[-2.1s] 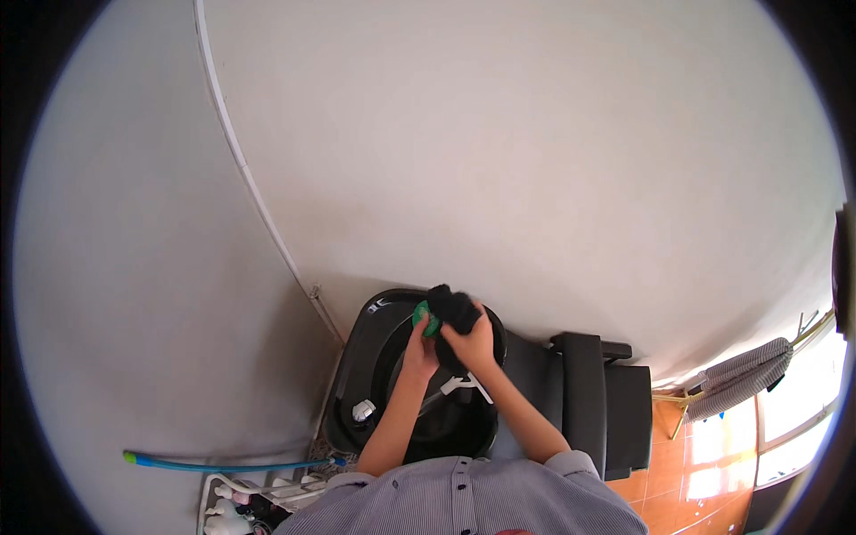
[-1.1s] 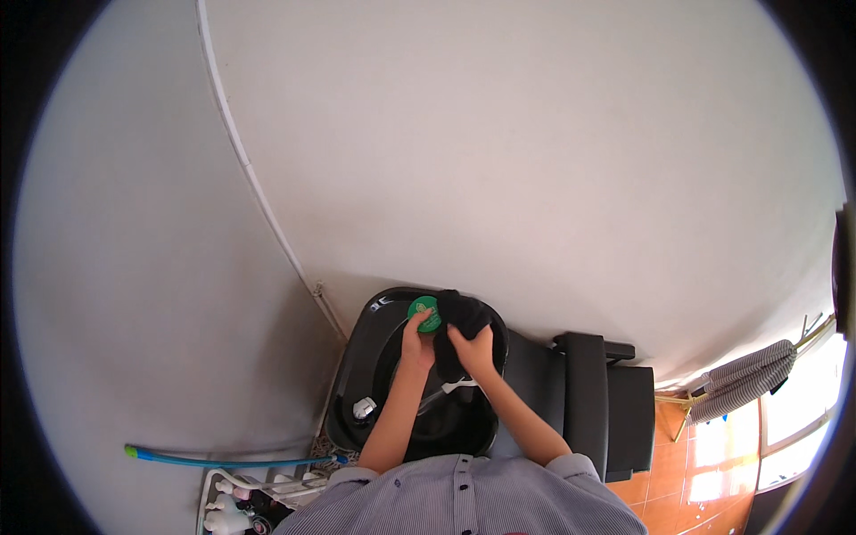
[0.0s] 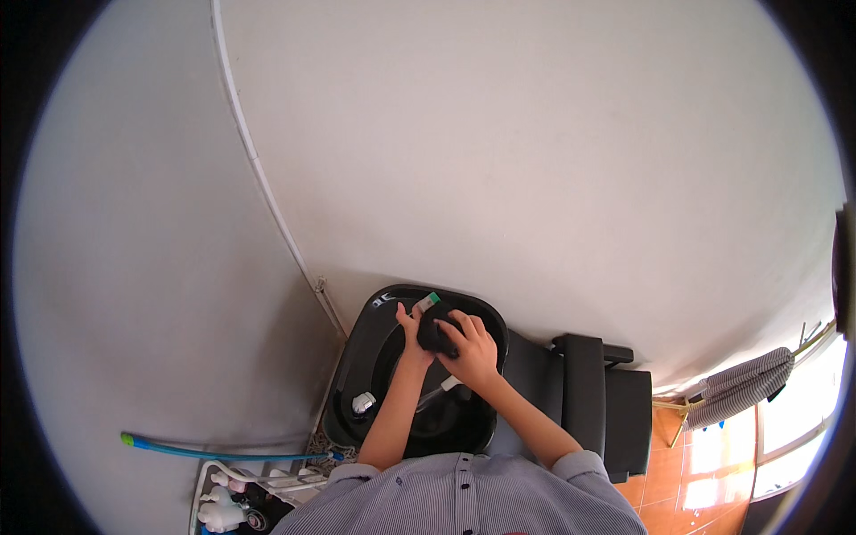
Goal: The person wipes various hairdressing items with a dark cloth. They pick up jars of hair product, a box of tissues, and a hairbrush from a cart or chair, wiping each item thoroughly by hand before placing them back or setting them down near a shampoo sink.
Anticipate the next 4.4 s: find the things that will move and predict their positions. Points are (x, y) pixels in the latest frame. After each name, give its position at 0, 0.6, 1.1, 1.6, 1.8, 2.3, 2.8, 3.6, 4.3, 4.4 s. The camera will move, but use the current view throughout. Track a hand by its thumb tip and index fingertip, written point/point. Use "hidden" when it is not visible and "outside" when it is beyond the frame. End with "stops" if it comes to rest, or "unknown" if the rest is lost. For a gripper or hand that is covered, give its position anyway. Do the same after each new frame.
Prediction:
black cloth: (436, 329) (433, 289) (418, 330) (413, 343) (442, 320) (460, 312) (471, 317) (399, 357) (327, 407) (329, 408)
small jar with green lid: (428, 304) (432, 335) (426, 326) (419, 317) (426, 335) (429, 319) (437, 312) (404, 329) (302, 446) (302, 448)
left hand: (395, 304)/(432, 301) (412, 310)/(437, 308) (406, 313)/(432, 294) (406, 314)/(434, 295) (415, 318)/(439, 304) (415, 303)/(436, 300) (431, 304)/(439, 302) (385, 331)/(398, 318) (283, 447)/(295, 435) (283, 450)/(295, 438)
right hand: (444, 353)/(439, 323) (441, 305)/(452, 291) (431, 350)/(425, 319) (429, 360)/(416, 336) (451, 335)/(446, 310) (464, 326)/(470, 304) (469, 312)/(470, 304) (418, 367)/(402, 346) (334, 421)/(335, 396) (335, 421)/(336, 397)

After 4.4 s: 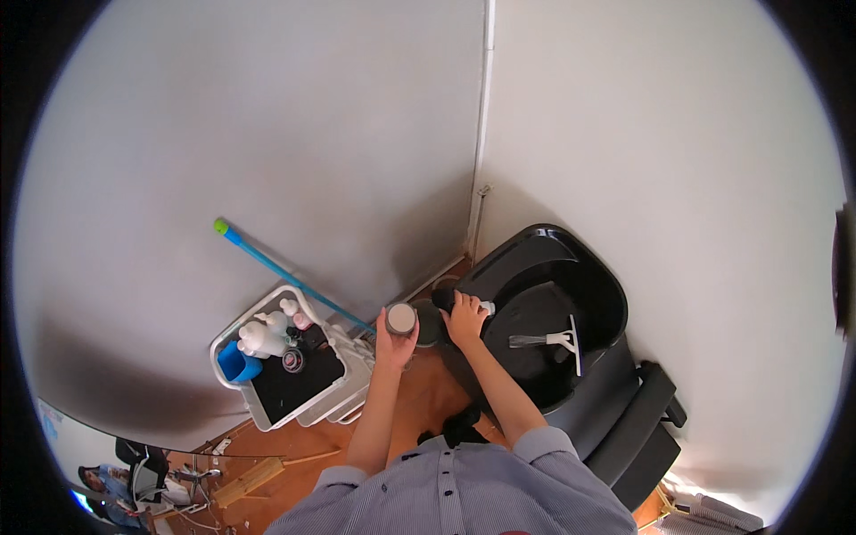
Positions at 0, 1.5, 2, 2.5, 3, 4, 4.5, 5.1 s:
black cloth: (445, 297) (454, 314) stops
small jar with green lid: (400, 318) (294, 396) (284, 381) (288, 366) (273, 369) stops
left hand: (380, 310)/(398, 307) (304, 402)/(291, 400) (286, 385)/(282, 380) (293, 373)/(290, 372) (282, 402)/(285, 396) outside outside outside
right hand: (441, 312)/(457, 291) (296, 393)/(304, 391) (292, 380)/(299, 374) (290, 375)/(292, 370) (298, 382)/(296, 378) outside outside outside

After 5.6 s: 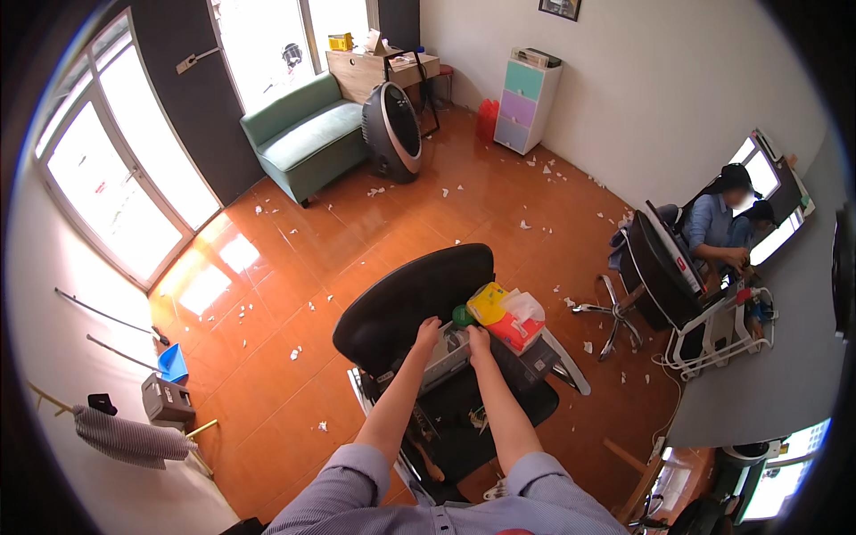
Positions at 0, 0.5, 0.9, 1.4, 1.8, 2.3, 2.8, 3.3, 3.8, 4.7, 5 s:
small jar with green lid: (463, 316) (455, 317) (450, 324) (425, 400) (394, 511) outside hidden hidden hidden hidden hidden
left hand: (437, 320)/(436, 317) (451, 323)/(445, 317) (442, 324)/(437, 323) (410, 394)/(413, 385) (379, 494)/(389, 475) outside unknown
right hand: (463, 328)/(465, 326) (457, 326)/(469, 319) (454, 328)/(462, 328) (440, 401)/(443, 392) (418, 512)/(419, 500) outside unknown

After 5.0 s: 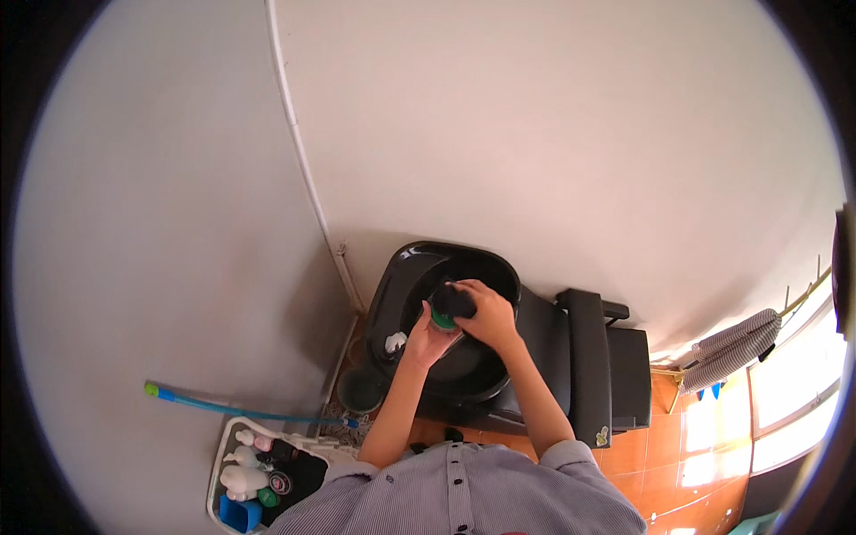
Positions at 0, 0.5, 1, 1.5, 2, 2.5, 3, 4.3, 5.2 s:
black cloth: (453, 301) (467, 292) (460, 293) (456, 280) (451, 277) (450, 256) (438, 263) (455, 261) (473, 259)
small jar with green lid: (443, 318) (454, 293) (464, 270) (453, 260) (445, 258) hidden hidden (438, 241) (445, 244)
left hand: (422, 303)/(444, 298) (457, 276)/(474, 266) (447, 265)/(463, 256) (438, 251)/(455, 245) (436, 247)/(452, 247) (457, 277)/(458, 260) (450, 277)/(450, 259) (438, 240)/(450, 238) (436, 236)/(452, 235)
right hand: (461, 318)/(458, 285) (484, 306)/(471, 275) (480, 306)/(465, 276) (470, 297)/(455, 267) (458, 293)/(454, 263) (457, 275)/(454, 245) (445, 280)/(445, 251) (451, 265)/(464, 255) (467, 264)/(476, 249)

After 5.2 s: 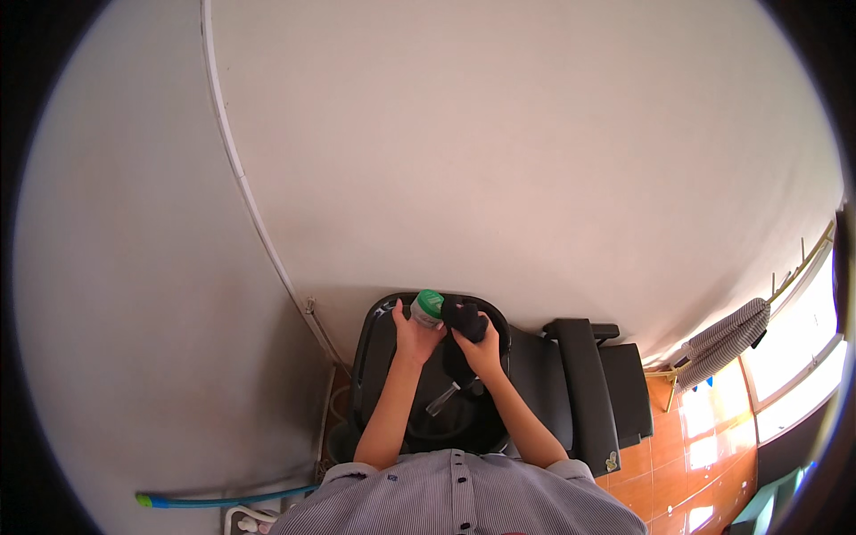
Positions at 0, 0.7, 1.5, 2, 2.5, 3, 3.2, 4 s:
black cloth: (463, 322) (435, 320) (449, 303) (454, 316) (452, 297) (427, 307) (449, 322) (452, 301)
small jar with green lid: (428, 308) (419, 293) (431, 323) (431, 325) (438, 308) (428, 304) (425, 303) (442, 319)
left hand: (416, 299)/(435, 296) (390, 282)/(417, 277) (412, 302)/(420, 292) (416, 303)/(423, 302) (420, 296)/(449, 296) (419, 297)/(438, 292) (413, 289)/(432, 286) (462, 331)/(430, 289)
right hand: (457, 329)/(464, 310) (441, 344)/(434, 302) (446, 316)/(456, 299) (453, 327)/(463, 309) (456, 317)/(455, 288) (443, 327)/(427, 302) (457, 334)/(445, 310) (454, 319)/(457, 293)

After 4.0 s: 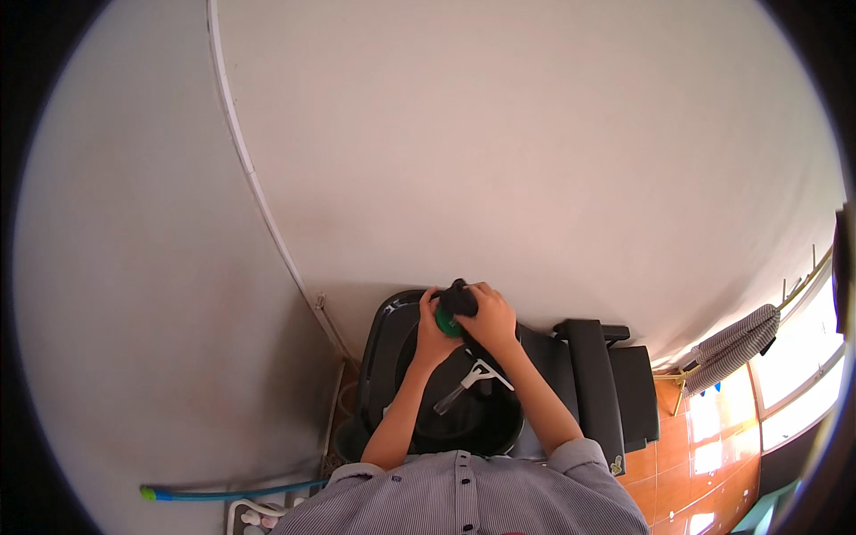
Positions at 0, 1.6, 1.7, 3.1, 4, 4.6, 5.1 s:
black cloth: (459, 301) (374, 435) (375, 435) (389, 435) (389, 435) (389, 435) hidden
small jar with green lid: (448, 320) (397, 488) (398, 488) outside outside stops
left hand: (468, 332)/(436, 289) (411, 474)/(380, 486) (411, 474)/(380, 487) outside outside outside outside
right hand: (461, 320)/(464, 293) (397, 447)/(370, 429) (397, 448)/(371, 429) outside outside outside outside

